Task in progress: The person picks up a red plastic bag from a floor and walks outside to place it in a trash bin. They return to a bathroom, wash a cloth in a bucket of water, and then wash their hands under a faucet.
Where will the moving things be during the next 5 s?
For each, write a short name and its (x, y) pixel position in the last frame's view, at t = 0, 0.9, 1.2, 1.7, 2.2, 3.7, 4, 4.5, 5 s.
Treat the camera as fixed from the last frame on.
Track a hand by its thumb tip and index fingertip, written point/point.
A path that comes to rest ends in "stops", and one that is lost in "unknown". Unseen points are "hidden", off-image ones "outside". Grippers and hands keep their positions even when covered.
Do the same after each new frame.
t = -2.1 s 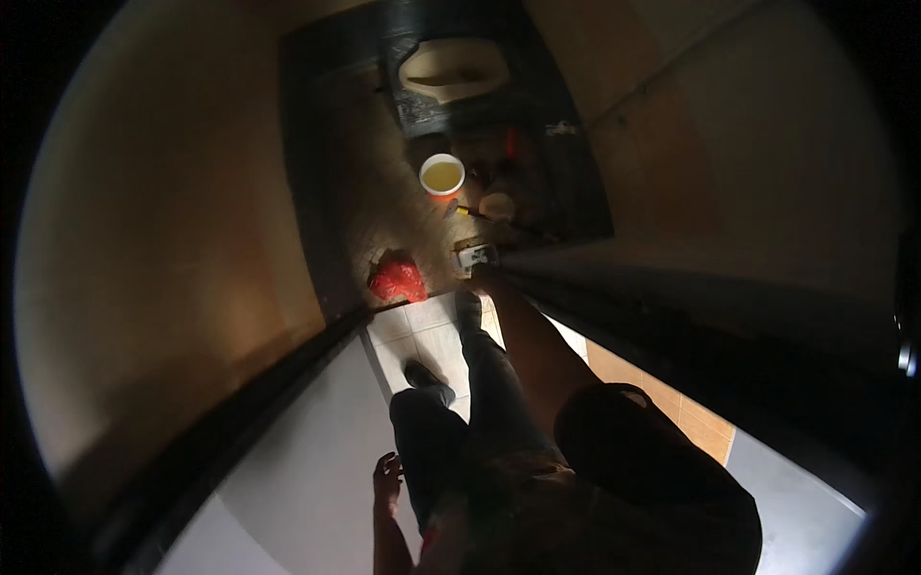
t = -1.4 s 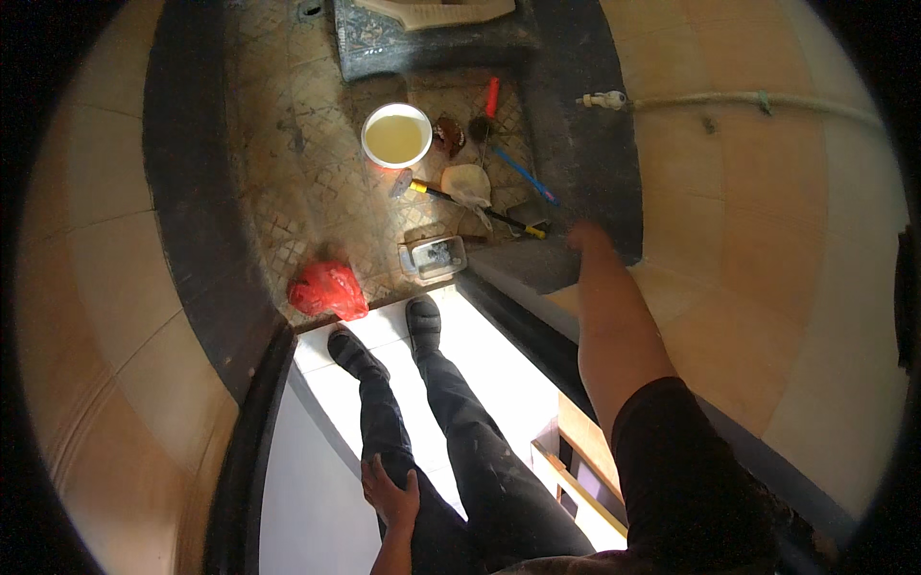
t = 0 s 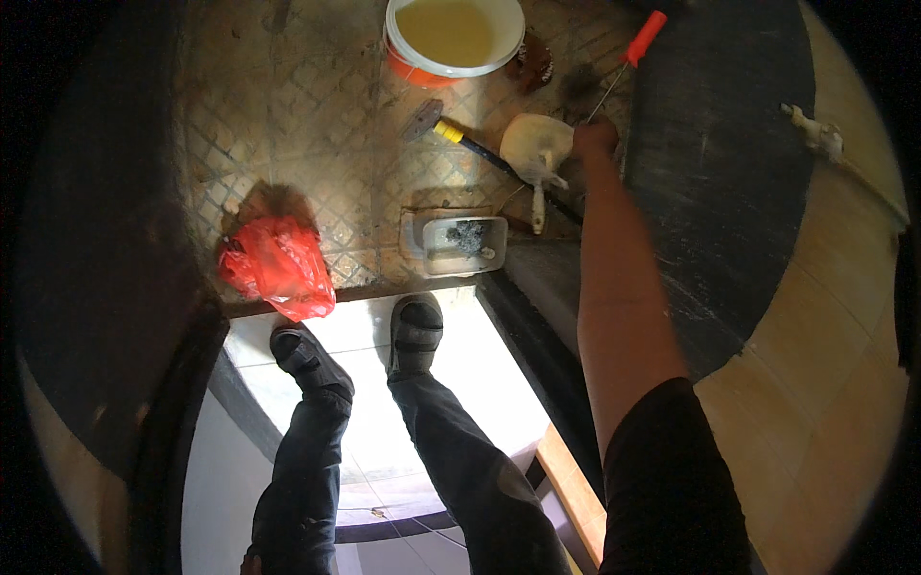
red-handled paint roller: (614, 83) (706, 134) (730, 133) (717, 138) (704, 133) (733, 304) (727, 307) (703, 315) (729, 323)
left hand: outside/(249, 558) outside/(293, 563) outside/(304, 567) outside/(313, 566) outside/(316, 565) outside/(348, 557) unknown
right hand: (583, 124)/(591, 121) (667, 140)/(682, 142) (699, 129)/(703, 131) (678, 149)/(685, 147) (658, 138)/(663, 139) (665, 275)/(676, 263) (661, 269)/(670, 268) (644, 280)/(656, 272) (610, 190)/(626, 182)

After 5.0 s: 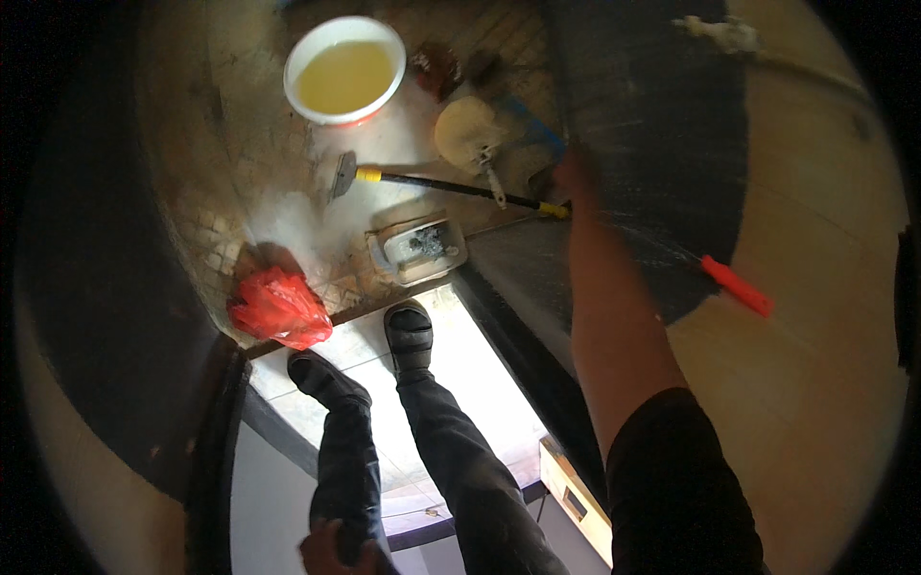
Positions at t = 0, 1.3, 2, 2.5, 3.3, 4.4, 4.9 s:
blue-handled toilet brush: (524, 116) (617, 211) stops
black and yellow long-handled scraper: (453, 188) (453, 188) (442, 187) (439, 202) (624, 249) (657, 240) (648, 201)
left hand: (357, 542)/(340, 527) (335, 483)/(333, 470) (338, 483)/(336, 469) (336, 478)/(335, 466) (350, 513)/(338, 498) (373, 509)/(362, 496) (376, 505)/(363, 492)
right hand: (554, 160)/(570, 147) (641, 205)/(643, 202) (525, 211)/(525, 189) (531, 227)/(536, 208) (651, 255)/(655, 253) (713, 263)/(706, 241) (684, 208)/(689, 201)

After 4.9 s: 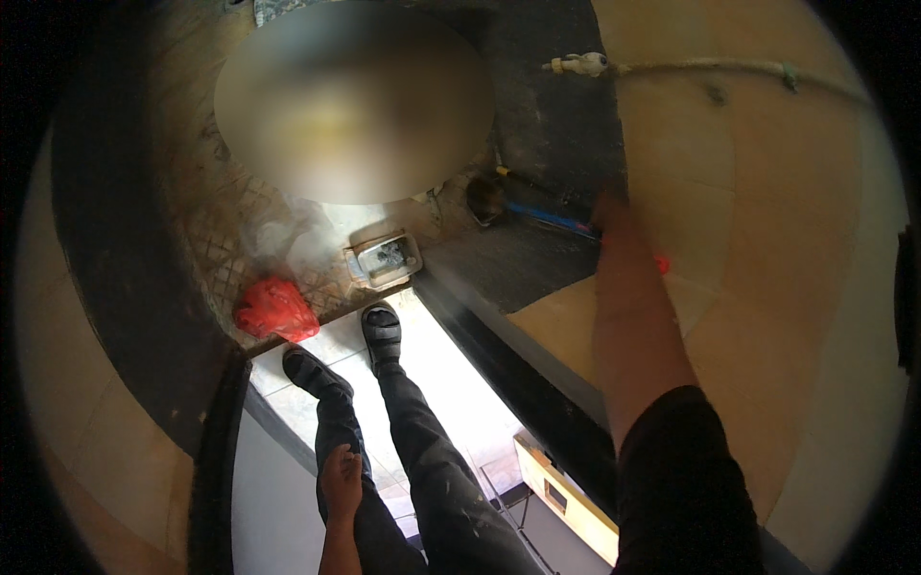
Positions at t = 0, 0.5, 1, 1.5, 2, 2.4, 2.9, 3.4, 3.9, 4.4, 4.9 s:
small paintbrush: (436, 206) (436, 206) (436, 206) (436, 206) (433, 194) (434, 170) (420, 173) (419, 166) (430, 176) (457, 164) (463, 159)
translucent yellowish plastic bag: (420, 168) (420, 168) (420, 168) (420, 168) (420, 168) (418, 166) (408, 167) (408, 166) (416, 165) (428, 160) (433, 151)
left hand: (357, 458)/(347, 447) (359, 455)/(349, 445) (361, 456)/(350, 445) (395, 405)/(384, 393) (355, 389)/(341, 375) (380, 393)/(370, 383) (383, 387)/(374, 378) (387, 384)/(380, 377) (385, 391)/(375, 385) (388, 386)/(382, 381) (384, 383)/(380, 378)
right hand: (596, 205)/(603, 200) (576, 214)/(580, 210) (542, 215)/(550, 212) (420, 227)/(441, 215) (430, 202)/(446, 191) (446, 164)/(449, 159) (433, 166)/(436, 162) (428, 166)/(432, 167) (441, 167)/(446, 166) (478, 160)/(489, 159) (473, 165)/(479, 166)

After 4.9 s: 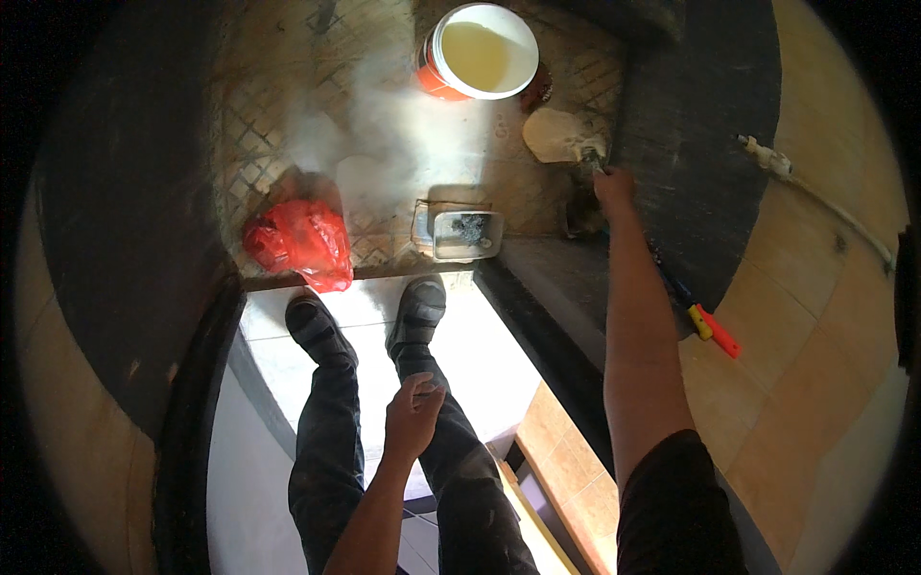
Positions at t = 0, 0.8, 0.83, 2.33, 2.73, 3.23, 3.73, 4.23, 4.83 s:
red plastic bag: (299, 241) (299, 241) (299, 241) (299, 241) (299, 244) (302, 239) (249, 250) (269, 247) (284, 237)
small paintbrush: (594, 162) (524, 194) (519, 196) (508, 190) stops
translucent yellowish plastic bag: (560, 137) (540, 130) (540, 130) (536, 154) (404, 200) (328, 220) (181, 268) (264, 273) (279, 234)
left hand: (442, 389)/(430, 377) (443, 389)/(435, 380) (442, 389)/(434, 379) (424, 361)/(420, 352) (272, 252)/(262, 260) (269, 255)/(261, 255) (213, 257)/(217, 243) (205, 271)/(216, 247) (212, 299)/(216, 274)
right hand: (595, 171)/(597, 175) (527, 197)/(514, 198) (522, 196)/(510, 197) (570, 182)/(571, 181) (468, 217)/(471, 210) (384, 235)/(392, 217) (267, 298)/(267, 289) (289, 281)/(293, 283) (339, 242)/(374, 208)

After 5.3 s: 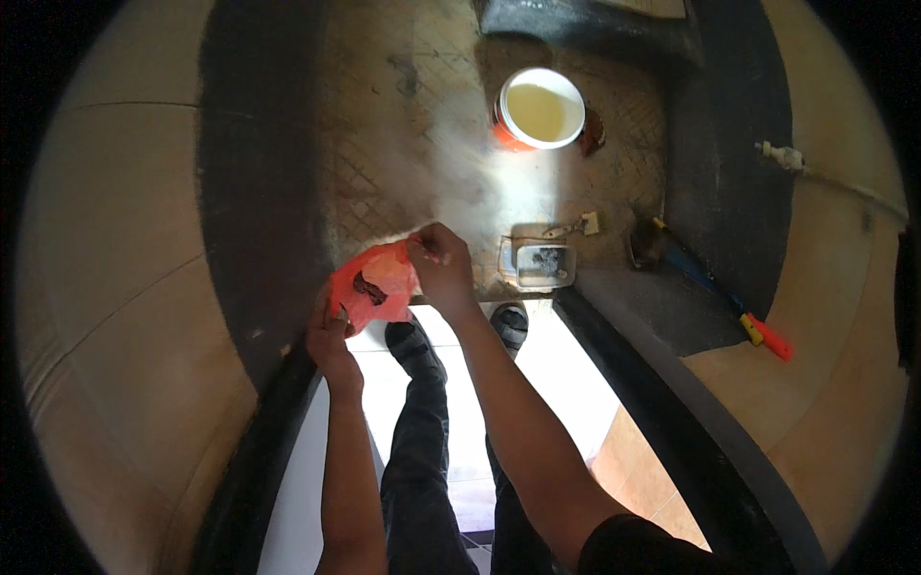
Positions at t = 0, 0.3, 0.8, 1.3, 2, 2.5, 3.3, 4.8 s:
red plastic bag: (374, 283) (374, 269) (407, 233) (387, 229) (335, 206) (325, 205) (334, 226) hidden
dark stringy scrap of debris: (404, 76) (404, 76) (404, 76) (404, 76) (404, 76) (416, 77) (339, 217) hidden
left hand: (339, 311)/(331, 285) (326, 315)/(312, 285) (330, 324)/(296, 252) (368, 297)/(338, 239) (299, 246)/(292, 222) (287, 244)/(290, 221) (294, 307)/(279, 248) outside
right hand: (415, 244)/(418, 244) (432, 256)/(435, 259) (532, 213)/(529, 208) (479, 158)/(495, 136) (422, 92)/(421, 71) (418, 88)/(417, 70) (374, 254)/(362, 234) unknown

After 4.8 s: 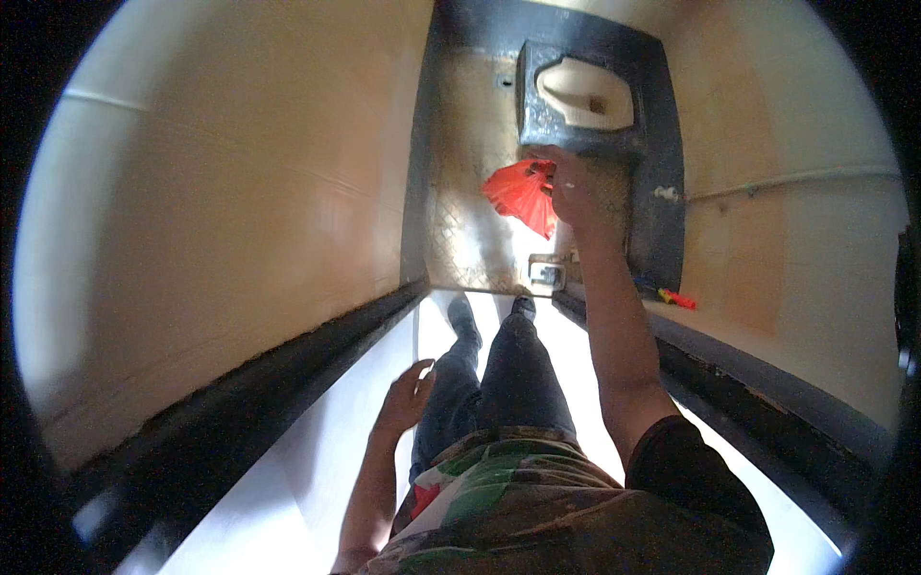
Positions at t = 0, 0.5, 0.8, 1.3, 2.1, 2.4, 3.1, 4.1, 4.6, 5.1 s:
red plastic bag: (522, 194) (550, 170) (544, 178) (503, 219) (477, 261) (464, 229) (443, 395) outside outside (190, 551)
left hand: (432, 376)/(429, 362) (451, 497)/(447, 491) (412, 551)/(399, 554) (331, 553)/outside (533, 539)/(509, 544) (532, 551)/(515, 555) (616, 521)/(620, 516) outside outside (331, 566)/(336, 562)
right hand: (543, 155)/(529, 151) (576, 99)/(574, 114) (551, 127)/(559, 133) (507, 166)/(509, 169) (430, 187)/(451, 157) (378, 159)/(400, 123) (423, 399)/(429, 395) outside outside (163, 552)/(169, 546)

